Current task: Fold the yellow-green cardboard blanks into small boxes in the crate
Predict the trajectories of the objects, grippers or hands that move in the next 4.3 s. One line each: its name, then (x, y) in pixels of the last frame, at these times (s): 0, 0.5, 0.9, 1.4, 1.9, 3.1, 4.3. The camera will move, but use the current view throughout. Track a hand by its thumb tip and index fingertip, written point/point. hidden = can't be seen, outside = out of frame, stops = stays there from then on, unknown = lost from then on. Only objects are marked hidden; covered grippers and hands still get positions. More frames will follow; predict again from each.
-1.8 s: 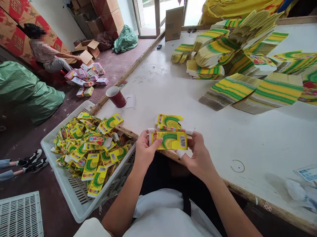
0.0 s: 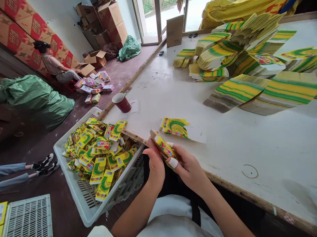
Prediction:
yellow-green cardboard box: (163, 147) (173, 150) (177, 143) (183, 157) (181, 152) (175, 148) (117, 134)
yellow-green cardboard box: (175, 127) (175, 127) (175, 127) (175, 127) (175, 127) hidden (168, 144)
left hand: (147, 145)/(165, 136) (150, 139)/(156, 129) (187, 159)/(174, 140) (183, 164)/(180, 143) (181, 161)/(174, 144) (175, 159)/(172, 144) (159, 148)/(163, 136)
right hand: (166, 157)/(164, 149) (194, 149)/(182, 150) (191, 150)/(207, 126) (187, 149)/(176, 146) (188, 156)/(175, 142) (177, 154)/(176, 139) (173, 154)/(171, 147)

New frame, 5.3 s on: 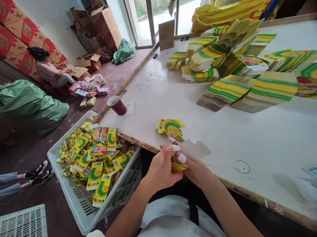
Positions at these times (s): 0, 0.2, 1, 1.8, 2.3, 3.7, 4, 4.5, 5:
yellow-green cardboard box: (178, 163) (172, 158) (169, 153) (112, 146) stops
yellow-green cardboard box: (170, 128) (170, 128) (170, 128) (171, 131) (146, 149) (180, 161) (172, 154) (170, 154) (109, 140)
left hand: (180, 168)/(176, 150) (178, 168)/(174, 152) (170, 163)/(165, 145) (102, 144)/(105, 141) (130, 144)/(151, 141) (181, 167)/(181, 150) (180, 158)/(179, 141) (174, 165)/(169, 147) (109, 143)/(120, 134)
right hand: (178, 149)/(166, 139) (170, 157)/(164, 140) (177, 158)/(170, 156) (186, 144)/(180, 131) (160, 176)/(158, 157) (178, 150)/(169, 143) (176, 155)/(166, 141) (178, 159)/(170, 160) (176, 142)/(178, 129)

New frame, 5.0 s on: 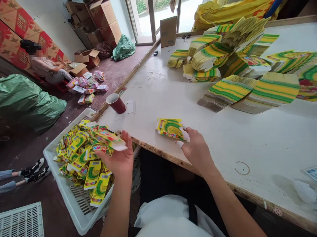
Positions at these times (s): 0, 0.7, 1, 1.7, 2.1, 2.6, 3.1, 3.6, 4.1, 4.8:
yellow-green cardboard box: (109, 140) (102, 135) stops
yellow-green cardboard box: (171, 128) (169, 136) (168, 137) (169, 151) (172, 156) (180, 164) (178, 158) (172, 156) (172, 152) (116, 141)
left hand: (109, 143)/(120, 133) (152, 139)/(154, 139) (152, 147)/(153, 139) (162, 142)/(164, 139) (185, 174)/(171, 144) (186, 171)/(183, 149) (176, 166)/(172, 148) (172, 162)/(169, 149) (175, 161)/(173, 145) (119, 147)/(126, 134)
right hand: (177, 142)/(179, 129) (179, 145)/(176, 137) (179, 148)/(184, 138) (180, 153)/(178, 151) (183, 159)/(174, 159) (181, 151)/(173, 139) (181, 157)/(174, 139) (182, 160)/(166, 152) (179, 159)/(170, 144) (176, 141)/(176, 129)

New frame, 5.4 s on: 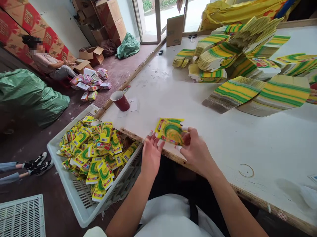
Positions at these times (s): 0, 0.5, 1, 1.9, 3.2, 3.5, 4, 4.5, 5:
yellow-green cardboard box: (170, 132) (160, 146) (170, 150) (182, 162) (91, 142) (86, 156) stops
yellow-green cardboard box: hidden (173, 125) (173, 125) (173, 125) (173, 125) (173, 127) (151, 147) (175, 144) (182, 152)
left hand: (146, 136)/(153, 132) (146, 145)/(159, 141) (181, 166)/(171, 137) (182, 169)/(181, 147) (84, 147)/(110, 130) (133, 132)/(143, 132) (135, 140)/(151, 139) (155, 141)/(157, 135) (184, 166)/(175, 141)
right hand: (179, 146)/(179, 133) (169, 158)/(168, 149) (183, 153)/(175, 152) (183, 161)/(173, 142) (184, 135)/(183, 123) (185, 138)/(180, 127) (160, 170)/(160, 153) (190, 148)/(181, 147) (191, 150)/(195, 128)

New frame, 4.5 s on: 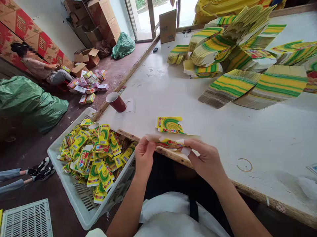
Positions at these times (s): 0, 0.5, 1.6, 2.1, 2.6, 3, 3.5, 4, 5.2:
yellow-green cardboard box: (169, 144) (177, 151) (176, 151) (172, 148) (172, 149) (168, 148) hidden hidden hidden
yellow-green cardboard box: (169, 124) (169, 124) (169, 124) (169, 124) (169, 124) (169, 124) (169, 125) (150, 153) (174, 150)
left hand: (150, 141)/(153, 135) (182, 164)/(172, 140) (171, 159)/(165, 145) (173, 157)/(169, 141) (171, 159)/(170, 141) (172, 158)/(166, 141) (111, 135)/(125, 131) (143, 151)/(155, 142) (179, 161)/(172, 140)
right hand: (187, 146)/(177, 146) (186, 148)/(191, 126) (183, 153)/(177, 138) (184, 154)/(171, 152) (182, 155)/(171, 153) (174, 155)/(168, 142) (181, 133)/(174, 123) (161, 170)/(160, 151) (183, 147)/(190, 126)

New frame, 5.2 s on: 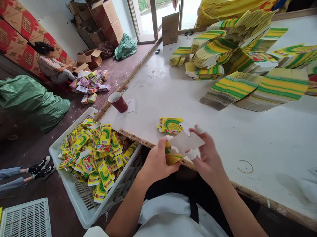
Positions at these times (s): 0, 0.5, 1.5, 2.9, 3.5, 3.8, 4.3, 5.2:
yellow-green cardboard box: (171, 124) (171, 124) (171, 124) (150, 144) (169, 148) (178, 152) (179, 152) (172, 148)
left hand: (181, 162)/(174, 141) (182, 164)/(176, 144) (176, 161)/(173, 144) (135, 137)/(149, 134) (159, 145)/(159, 128) (190, 169)/(178, 144) (183, 164)/(179, 145) (174, 159)/(171, 145)
right hand: (185, 148)/(192, 127) (177, 155)/(171, 137) (177, 150)/(176, 136) (157, 167)/(157, 147) (192, 148)/(180, 153) (186, 148)/(199, 126) (176, 156)/(170, 140) (181, 155)/(172, 150)

